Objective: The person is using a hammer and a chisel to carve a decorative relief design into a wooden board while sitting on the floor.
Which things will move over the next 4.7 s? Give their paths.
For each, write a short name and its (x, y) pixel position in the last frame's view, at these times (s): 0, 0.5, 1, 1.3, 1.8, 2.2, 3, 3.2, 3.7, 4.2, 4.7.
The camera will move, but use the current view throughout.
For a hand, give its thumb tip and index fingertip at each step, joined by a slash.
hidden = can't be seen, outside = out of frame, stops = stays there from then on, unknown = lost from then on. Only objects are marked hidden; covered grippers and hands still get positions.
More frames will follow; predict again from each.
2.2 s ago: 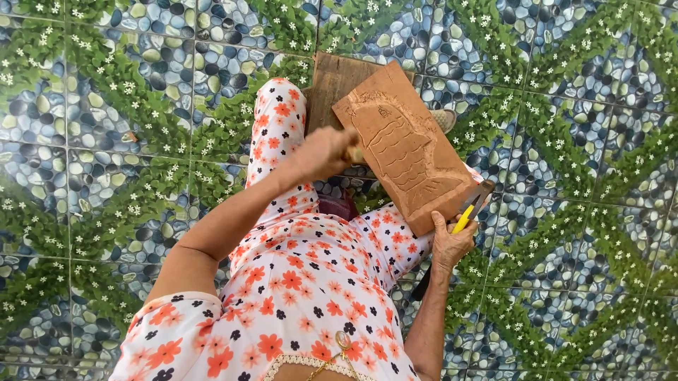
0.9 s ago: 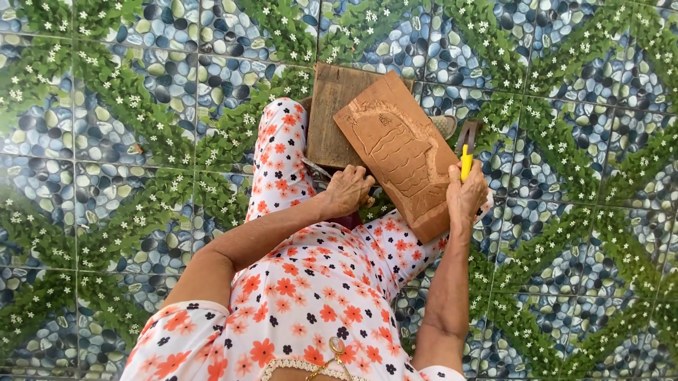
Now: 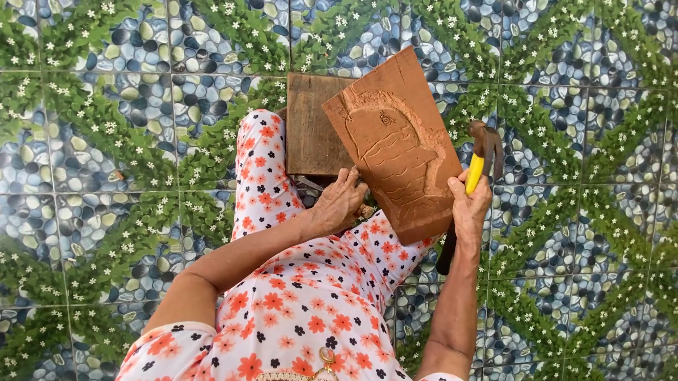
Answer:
wooden board with carved fish relief: (396, 146) (426, 161) (447, 174) (449, 178) (446, 183) (440, 187) (413, 180) (408, 177) (402, 164) stops
claw hammer with yellow and black handle: (471, 185) (492, 229) (493, 244) (496, 249) (496, 254) (491, 255) (473, 236) (471, 224) (472, 171) (470, 160) (469, 161)
wooden-handled chisel: (341, 199) (348, 213) (353, 221) (356, 228) (356, 229) (360, 234) (357, 216) (360, 212) (367, 200) (366, 197) (318, 126)
left hand: (353, 209)/(359, 192) (364, 223)/(369, 204) (368, 232)/(375, 213) (373, 240)/(379, 220) (375, 242)/(382, 223) (377, 243)/(381, 223) (368, 227)/(371, 214) (371, 224)/(376, 211) (378, 208)/(382, 194) (379, 205)/(380, 194) (344, 116)/(343, 122)
right hand: (449, 177)/(457, 180) (475, 215)/(484, 222) (477, 231)/(487, 238) (481, 234)/(489, 242) (482, 240)/(490, 249) (477, 240)/(487, 247) (457, 228)/(467, 231) (456, 214)/(467, 215) (450, 170)/(457, 168) (452, 165)/(457, 158) (454, 155)/(462, 156)

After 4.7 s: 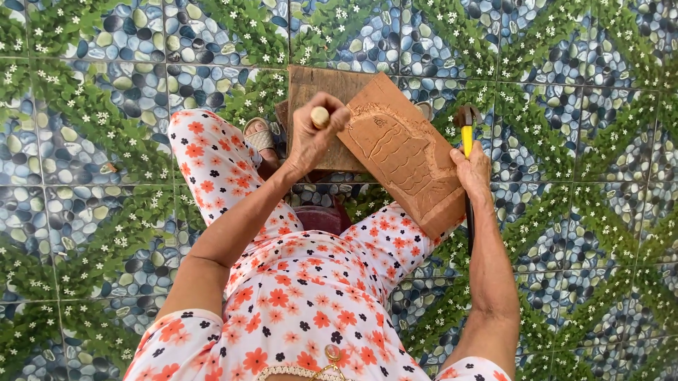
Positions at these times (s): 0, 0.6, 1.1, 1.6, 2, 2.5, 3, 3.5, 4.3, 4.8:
claw hammer with yellow and black handle: (468, 157) (464, 155) (464, 154) (463, 154) (463, 154) (463, 154) (464, 154) (463, 154) (406, 128) (397, 123)
wooden-handled chisel: (321, 119) (333, 107) (340, 108) (344, 110) (343, 111) (343, 112) (341, 111) (339, 110) (342, 119) (334, 112)
left hand: (347, 109)/(346, 115) (365, 95)/(353, 109) (369, 97)/(356, 113) (371, 101)/(358, 115) (371, 102)/(357, 117) (370, 102)/(356, 118) (368, 101)/(355, 117) (370, 99)/(356, 114) (370, 112)/(358, 122) (362, 105)/(359, 102)
right hand: (453, 150)/(461, 152) (453, 151)/(458, 151) (452, 150)/(458, 149) (452, 151)/(458, 152) (451, 151)/(458, 151) (452, 151)/(458, 151) (452, 151)/(457, 151) (451, 151)/(457, 152) (392, 137)/(397, 130) (379, 138)/(390, 135)

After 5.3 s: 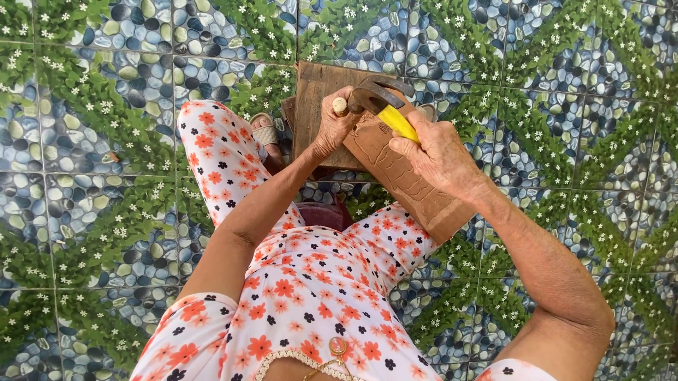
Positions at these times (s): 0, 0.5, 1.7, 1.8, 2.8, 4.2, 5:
claw hammer with yellow and black handle: (405, 129) (405, 128) (392, 127) (397, 116) (419, 127) (452, 127) (449, 146)
wooden-handled chisel: (341, 110) (342, 109) (346, 113) (347, 113) (351, 113) (359, 109) (344, 106)
left hand: (368, 103)/(356, 113) (371, 104)/(362, 110) (380, 114)/(370, 115) (370, 113)/(363, 114) (375, 113)/(363, 119) (381, 110)/(368, 113) (368, 96)/(354, 107)
right hand: (394, 139)/(403, 138) (393, 138)/(402, 139) (385, 134)/(392, 125) (388, 126)/(395, 116) (404, 138)/(416, 133) (425, 143)/(431, 138) (436, 155)/(442, 150)

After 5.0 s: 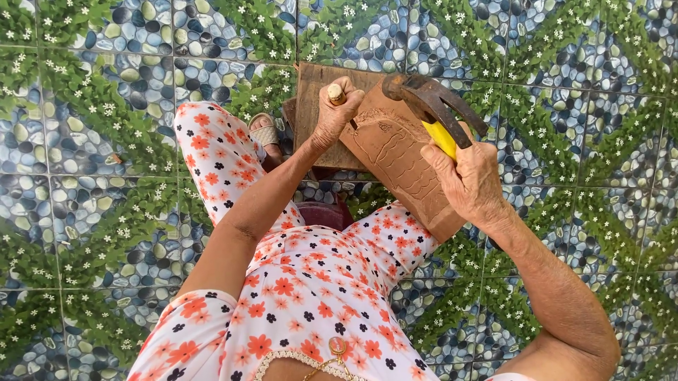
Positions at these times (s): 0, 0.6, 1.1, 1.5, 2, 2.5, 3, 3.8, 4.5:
claw hammer with yellow and black handle: (446, 143) (444, 139) (414, 114) (390, 125) (397, 123) (410, 110) (424, 110) (427, 140) (423, 139)
wooden-handled chisel: (341, 104) (343, 105) (344, 108) (346, 113) (352, 109) (356, 105) (358, 108) (343, 105) (343, 106)
left hand: (365, 93)/(351, 105) (365, 95)/(353, 106) (367, 101)/(356, 109) (376, 108)/(371, 109) (372, 110)/(366, 112) (377, 108)/(368, 111) (379, 110)/(370, 113) (366, 100)/(353, 108) (365, 100)/(352, 108)
right hand: (433, 152)/(439, 147) (431, 148)/(437, 142) (406, 123)/(413, 125) (384, 127)/(389, 116) (391, 132)/(391, 115) (398, 119)/(408, 118) (403, 117)/(417, 111) (418, 147)/(418, 129) (411, 143)/(419, 143)

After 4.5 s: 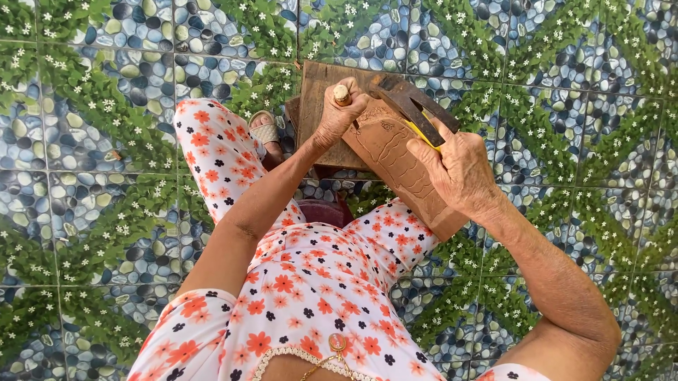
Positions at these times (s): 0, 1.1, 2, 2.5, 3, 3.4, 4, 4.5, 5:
claw hammer with yellow and black handle: (427, 137) (394, 125) (435, 192) (420, 200) (415, 203) stops
wooden-handled chisel: (345, 104) (351, 110) (312, 104) (322, 111) (333, 106) (335, 106) (333, 90) (320, 87) (329, 94)
left hand: (368, 98)/(355, 105) (378, 108)/(374, 108) (324, 97)/(317, 95) (331, 97)/(328, 97) (345, 93)/(341, 93) (347, 95)/(342, 94) (345, 79)/(330, 73) (323, 71)/(309, 62) (334, 90)/(332, 78)
right hand: (415, 140)/(423, 140) (389, 131)/(398, 126) (428, 180)/(423, 176) (413, 187)/(411, 188) stops

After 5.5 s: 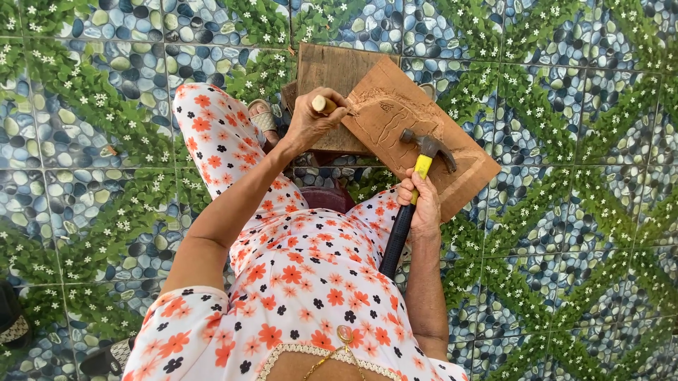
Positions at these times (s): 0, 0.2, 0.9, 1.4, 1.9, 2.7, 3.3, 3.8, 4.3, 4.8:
claw hammer with yellow and black handle: (416, 185) (417, 185) (416, 185) (420, 178) (393, 165) (401, 152) (412, 165) (400, 157) (419, 172) (426, 163)
wooden-handled chisel: (332, 108) (327, 109) (335, 118) (338, 120) (352, 118) (360, 110) (360, 109) (357, 111) (357, 106) (357, 105)
left hand: (347, 109)/(346, 104) (339, 108)/(340, 100) (346, 119)/(347, 113) (349, 124)/(349, 117) (359, 123)/(359, 114) (361, 115)/(360, 101) (362, 113)/(365, 95) (358, 116)/(354, 105) (363, 112)/(357, 102) (365, 111)/(359, 101)
right hand: (414, 173)/(408, 172) (414, 173)/(408, 172) (414, 173)/(408, 172) (410, 168)/(407, 170) (384, 168)/(388, 155) (394, 160)/(397, 159) (397, 167)/(397, 162) (390, 164)/(395, 162) (405, 172)/(406, 161) (411, 162)/(409, 154)

